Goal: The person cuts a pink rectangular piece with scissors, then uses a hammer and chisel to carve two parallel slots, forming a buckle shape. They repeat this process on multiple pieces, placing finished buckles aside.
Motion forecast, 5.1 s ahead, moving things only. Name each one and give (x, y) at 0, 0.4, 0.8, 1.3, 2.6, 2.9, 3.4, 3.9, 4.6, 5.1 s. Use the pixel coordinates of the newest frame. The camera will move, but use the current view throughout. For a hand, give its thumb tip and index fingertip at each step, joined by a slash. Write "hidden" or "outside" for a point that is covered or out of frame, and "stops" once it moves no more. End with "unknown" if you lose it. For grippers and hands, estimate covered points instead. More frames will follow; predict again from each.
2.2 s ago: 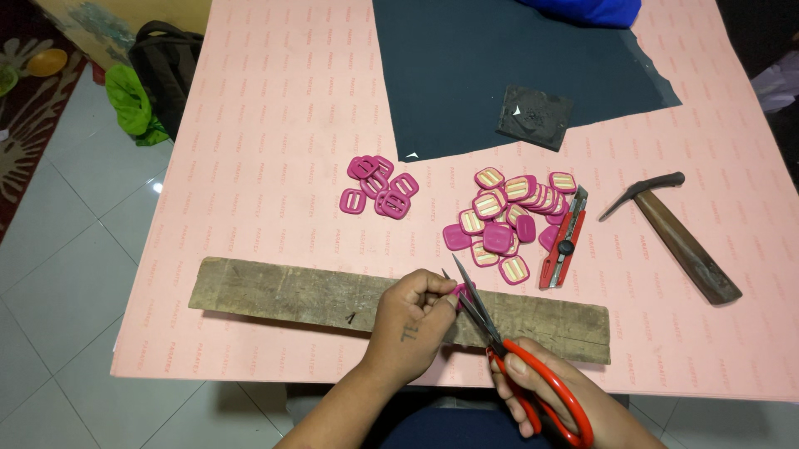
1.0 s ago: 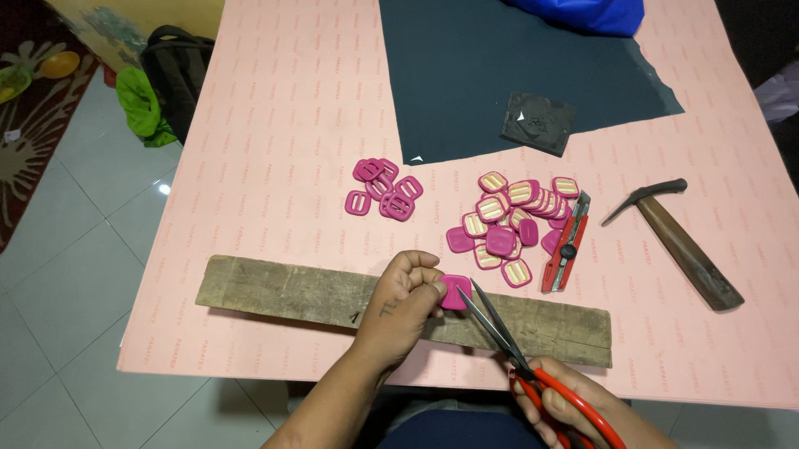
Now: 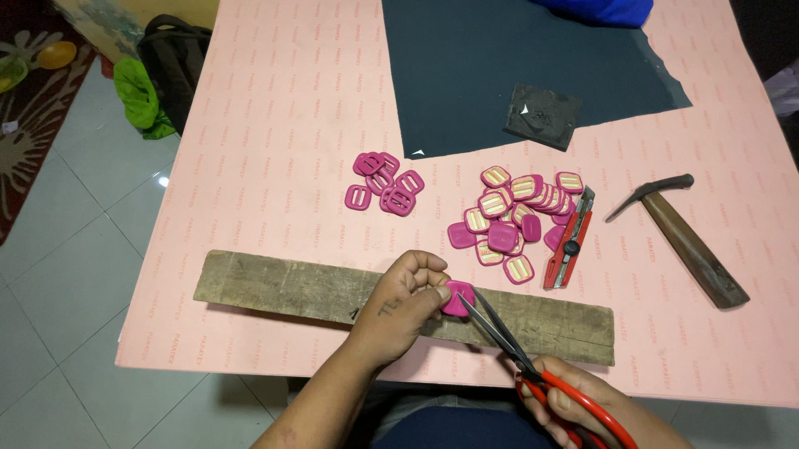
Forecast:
pink rectangular buckle piece: (457, 298) (458, 300) (458, 302) (457, 300) (457, 286) (452, 291) (461, 293) (459, 292) (447, 270) (456, 277)
red-handled scissors: (533, 374) (525, 372) (523, 373) (522, 372) (516, 373) (516, 370) (522, 370) (520, 371) (515, 366) (518, 363)
left hand: (445, 293)/(445, 274) (445, 293)/(446, 276) (446, 294)/(447, 276) (444, 292)/(445, 276) (442, 272)/(452, 281) (436, 274)/(446, 285) (442, 273)/(454, 290) (441, 272)/(453, 290) (442, 275)/(445, 271) (445, 281)/(450, 273)
right hand: (548, 386)/(519, 378) (526, 398)/(531, 393) (527, 403)/(530, 394) (524, 402)/(527, 396) (514, 405)/(512, 386) (528, 385)/(507, 392) (517, 400)/(520, 384) (517, 399)/(532, 395) (528, 389)/(498, 385) (520, 382)/(504, 380)

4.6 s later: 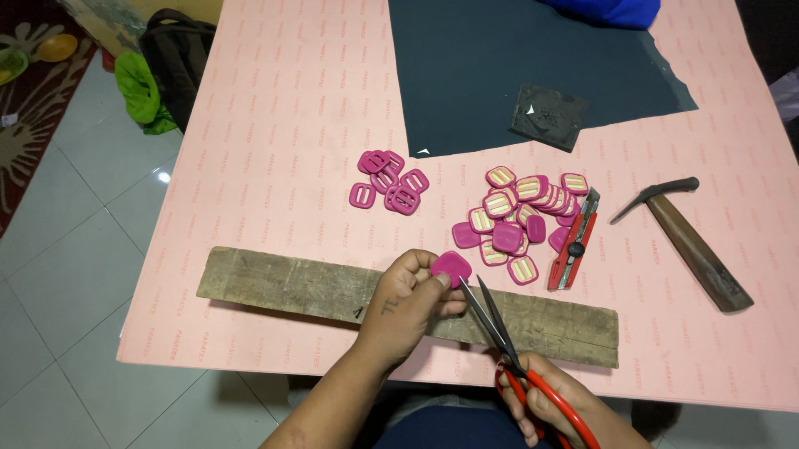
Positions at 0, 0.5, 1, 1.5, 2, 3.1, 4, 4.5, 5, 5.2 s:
pink rectangular buckle piece: (451, 269) (460, 277) (453, 283) (457, 291) (457, 292) (454, 286) (457, 287) (444, 283) (449, 280) (455, 282)
red-handled scissors: (517, 367) (520, 364) (515, 364) (520, 368) (518, 370) (518, 368) (506, 366) (500, 368) (505, 367) (509, 364)
left hand: (445, 275)/(449, 271) (448, 281)/(453, 273) (438, 271)/(447, 277) (445, 282)/(450, 289) (443, 280)/(450, 289) (440, 268)/(449, 282) (444, 272)/(451, 286) (426, 267)/(436, 277) (428, 265)/(441, 276) (436, 268)/(450, 282)
right hand: (530, 389)/(499, 386) (522, 383)/(506, 380) (521, 383)/(503, 383) (519, 395)/(525, 389) (516, 399)/(521, 388) (513, 392)/(512, 384) (504, 404)/(509, 376) (499, 393)/(495, 385) (501, 394)/(501, 380) (502, 398)/(515, 386)

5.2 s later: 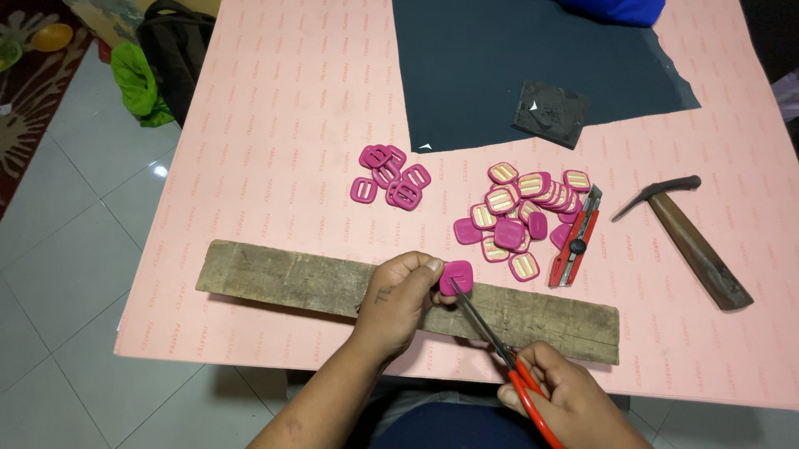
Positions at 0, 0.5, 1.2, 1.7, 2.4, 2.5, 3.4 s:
pink rectangular buckle piece: (456, 278) (456, 281) (457, 276) (458, 269) (457, 278) (463, 285) (481, 289)
red-handled scissors: (508, 360) (507, 360) (562, 340) (620, 258) stops
wooden-handled hammer: (687, 237) (687, 237) (687, 237) (687, 237) (723, 220) (750, 228) (557, 362)
left hand: (436, 264)/(450, 278) (438, 263)/(448, 277) (441, 262)/(451, 276) (445, 279)/(454, 251) (450, 285)/(451, 264) (452, 289)/(459, 277) (471, 303)/(471, 297)
right hand: (501, 394)/(513, 382) (490, 387)/(515, 372) (557, 368)/(584, 344) (618, 286)/(638, 291) (689, 236)/(725, 231) (703, 247)/(735, 241) (516, 373)/(504, 327)

